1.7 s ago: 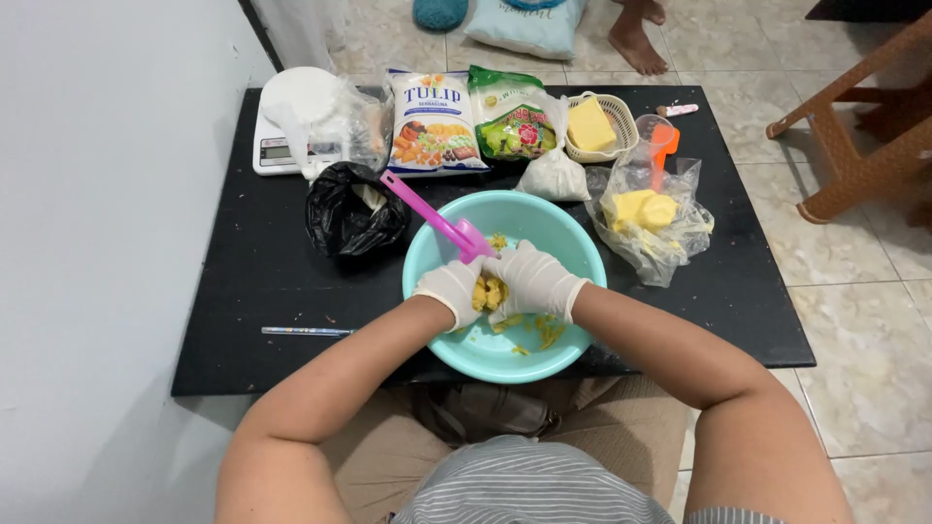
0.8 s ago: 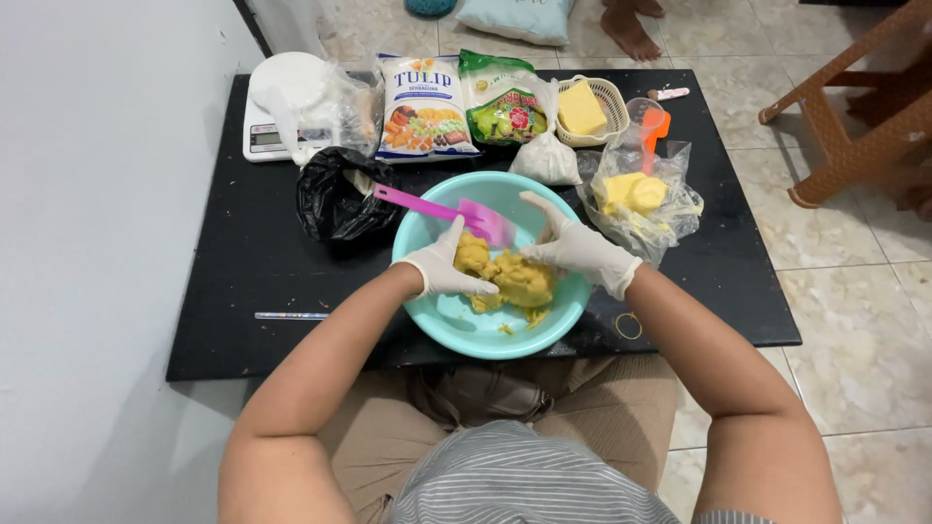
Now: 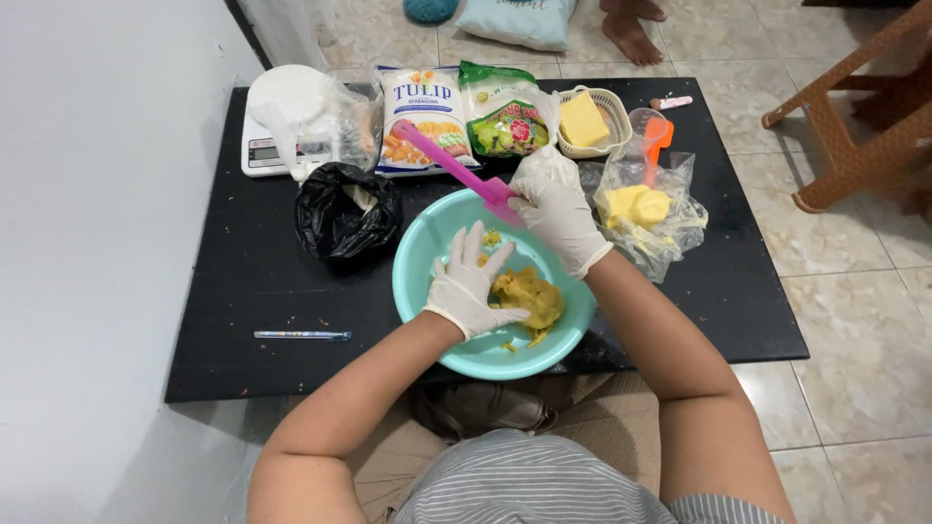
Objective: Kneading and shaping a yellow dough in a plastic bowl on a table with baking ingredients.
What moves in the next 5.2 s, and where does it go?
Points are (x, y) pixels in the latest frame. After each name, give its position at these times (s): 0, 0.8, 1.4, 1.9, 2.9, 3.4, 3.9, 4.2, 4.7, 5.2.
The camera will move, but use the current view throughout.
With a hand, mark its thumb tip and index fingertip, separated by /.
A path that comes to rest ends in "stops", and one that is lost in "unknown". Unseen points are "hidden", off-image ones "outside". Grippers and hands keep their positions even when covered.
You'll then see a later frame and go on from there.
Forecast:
yellow dough: (524, 297) (514, 291) (513, 299) (489, 284) (496, 257) (488, 267) (475, 276) stops
pink spatula: (466, 176) (485, 106) (471, 116) stops
left hand: (530, 318)/(511, 245) (542, 299)/(513, 266) (497, 319)/(475, 225) (477, 320)/(471, 239) (487, 266)/(452, 243) (468, 326)/(475, 229) (494, 319)/(467, 219) (499, 323)/(467, 240) (484, 315)/(457, 236) (464, 310)/(463, 234)
right hand: (504, 191)/(498, 184) (503, 121)/(502, 116) (487, 237)/(478, 193) (499, 316)/(484, 266) (504, 256)/(527, 237) (521, 311)/(507, 243) (488, 325)/(466, 259) (477, 317)/(461, 252) (478, 310)/(467, 267) (495, 308)/(494, 208)

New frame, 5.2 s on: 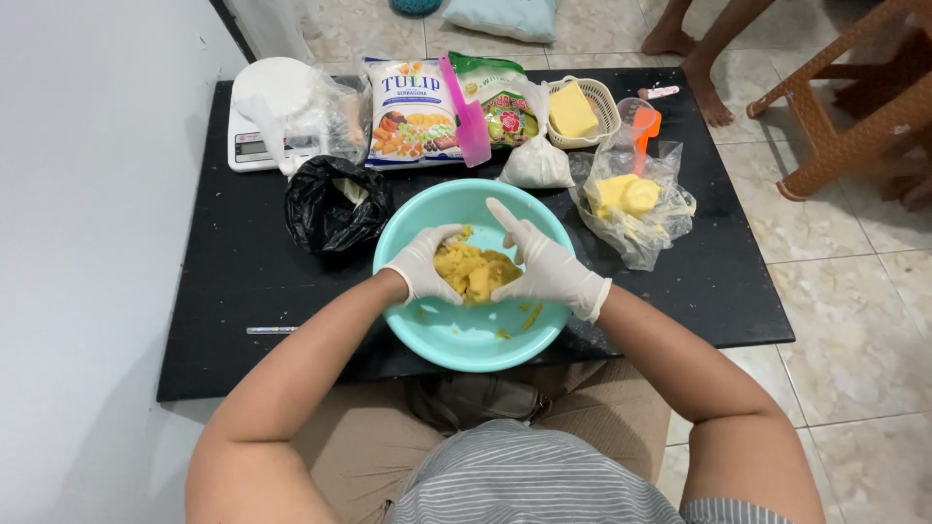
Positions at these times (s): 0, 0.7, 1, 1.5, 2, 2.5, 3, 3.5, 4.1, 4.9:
yellow dough: (475, 269) (482, 286) (484, 282) (482, 256) (491, 274) (489, 271) (488, 265) (482, 272) (472, 273) (478, 264)
left hand: (463, 305)/(461, 229) (495, 320)/(476, 266) (491, 301)/(474, 274) (492, 269)/(446, 202) (502, 326)/(479, 249) (507, 314)/(479, 247) (495, 304)/(476, 257) (482, 323)/(473, 216) (480, 288)/(469, 235) (467, 282)/(456, 241)
right hand: (495, 301)/(493, 201) (483, 325)/(474, 276) (486, 321)/(477, 275) (503, 291)/(506, 253) (495, 320)/(493, 246) (501, 307)/(480, 248) (492, 290)/(492, 259) (489, 319)/(484, 238) (499, 283)/(481, 254) (495, 281)/(491, 243)

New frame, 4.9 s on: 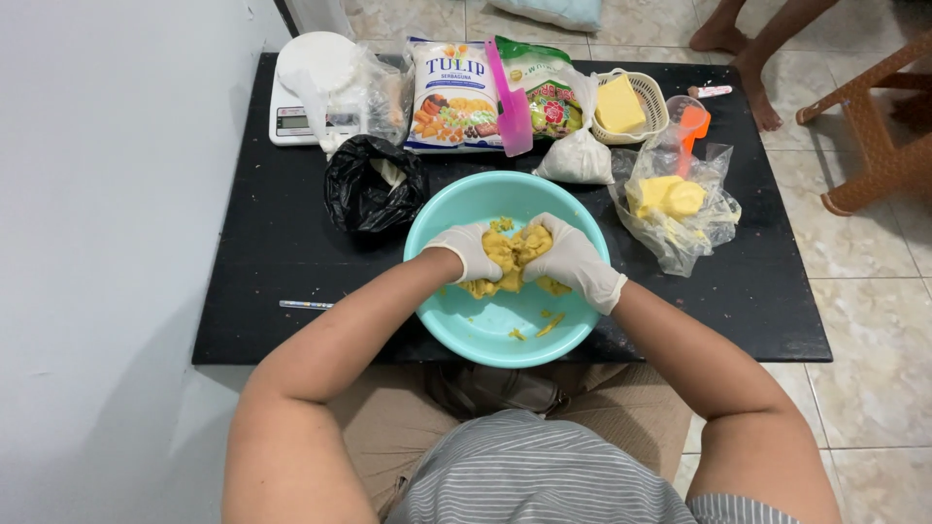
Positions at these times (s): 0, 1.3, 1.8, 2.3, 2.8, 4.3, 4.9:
yellow dough: (510, 259) (503, 235) (502, 257) (498, 230) (520, 211) (531, 220) (516, 218)
left hand: (499, 276)/(488, 233) (486, 193)/(502, 208) (475, 198)/(486, 208) (519, 226)/(479, 184) (511, 192)/(500, 170) (518, 231)/(519, 134) (512, 192)/(502, 161)
right hand: (526, 277)/(525, 238) (489, 233)/(499, 208) (511, 210)/(509, 236) (537, 202)/(530, 169) (492, 222)/(505, 170) (526, 251)/(519, 173) (497, 229)/(500, 175)

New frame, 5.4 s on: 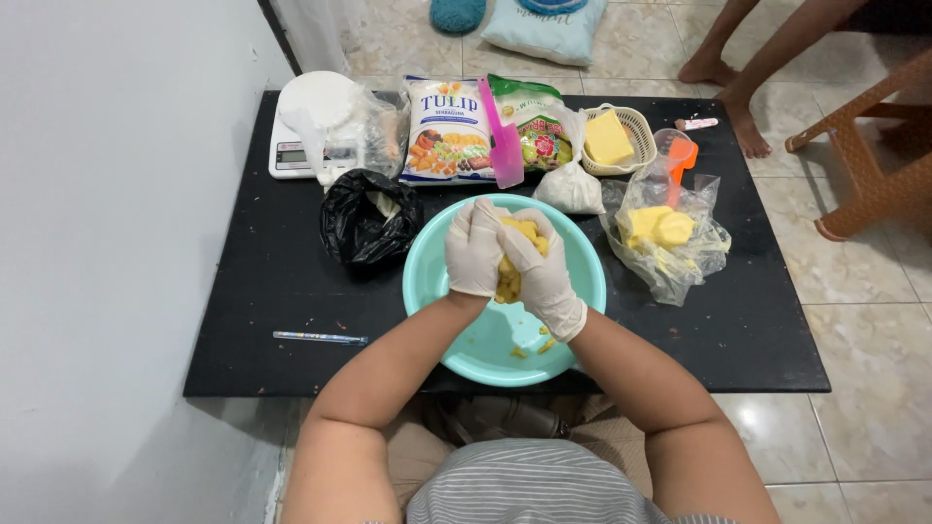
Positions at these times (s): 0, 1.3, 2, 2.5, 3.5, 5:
yellow dough: (515, 253) (439, 221) (417, 235) (388, 241) (451, 225) (506, 226)
left hand: (495, 196)/(509, 214) (388, 221)/(371, 197) (364, 246)/(390, 203) (409, 258)/(315, 239) (485, 219)/(438, 185) (446, 217)/(464, 179)
right hand: (503, 226)/(504, 223) (465, 318)/(458, 320) (494, 291)/(514, 315) (457, 347)/(450, 363) (435, 381)/(438, 376) (474, 255)/(512, 167)

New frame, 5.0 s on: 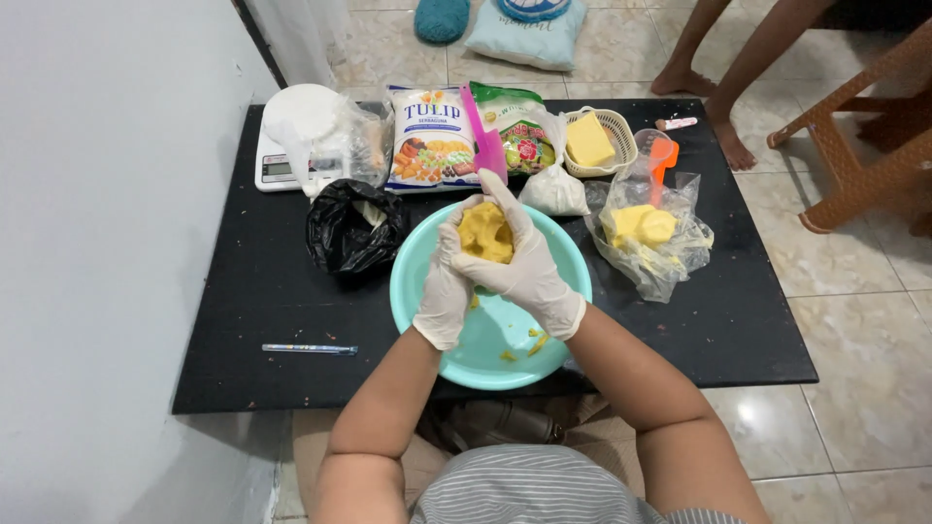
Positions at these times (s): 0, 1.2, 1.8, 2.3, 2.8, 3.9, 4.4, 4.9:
yellow dough: (485, 233) (470, 254) (488, 279) (495, 292) (488, 279) (490, 316) stops
yellow rubber band: (639, 366) (639, 366) (639, 366) (639, 366) (633, 356) (584, 365) (550, 378) (459, 404)
left hand: (424, 225)/(442, 187) (450, 227)/(445, 199) (478, 240)/(482, 241) (506, 281)/(486, 276) (513, 327)/(505, 299) (557, 357)/(563, 336) (574, 377)/(576, 374) (539, 336)/(506, 295)
right hand: (454, 262)/(488, 174) (494, 261)/(489, 196) (504, 234)/(496, 250) (594, 274)/(596, 256) (633, 378)/(635, 369) (584, 363)/(594, 306) (528, 410)/(534, 338) (461, 446)/(445, 359)

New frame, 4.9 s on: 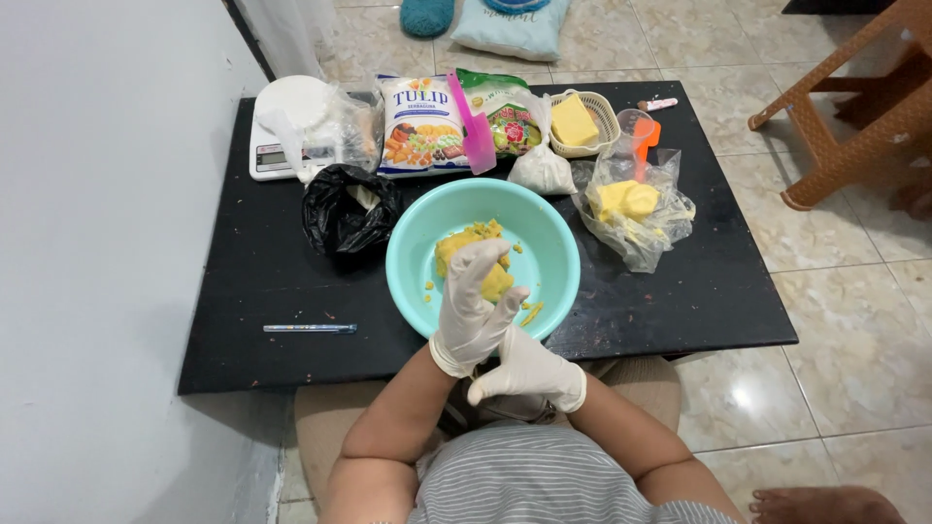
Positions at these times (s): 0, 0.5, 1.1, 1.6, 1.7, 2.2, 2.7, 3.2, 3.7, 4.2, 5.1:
yellow rubber band: (457, 360) (430, 340) (403, 333) (432, 352) (433, 352) (440, 270) (434, 251) (422, 279) (414, 301) (312, 397) (367, 369)
left hand: (531, 290)/(499, 250) (408, 239)/(360, 209) (356, 208)/(308, 185) (308, 304)/(299, 235) (301, 299)/(298, 226) (510, 171)/(514, 133) (506, 164)/(497, 113) (391, 150)/(388, 98) (327, 198)/(327, 118) (380, 309)/(379, 279) (399, 301)/(390, 270)
right hand: (461, 399)/(443, 320) (449, 355)/(456, 343) (423, 387)/(427, 382) (450, 302)/(465, 334) (453, 301)/(471, 329) (444, 290)/(456, 296) (422, 299)/(424, 305) (438, 295)/(444, 282) (434, 358)/(437, 359) (609, 260)/(603, 246) (535, 289)/(562, 254)

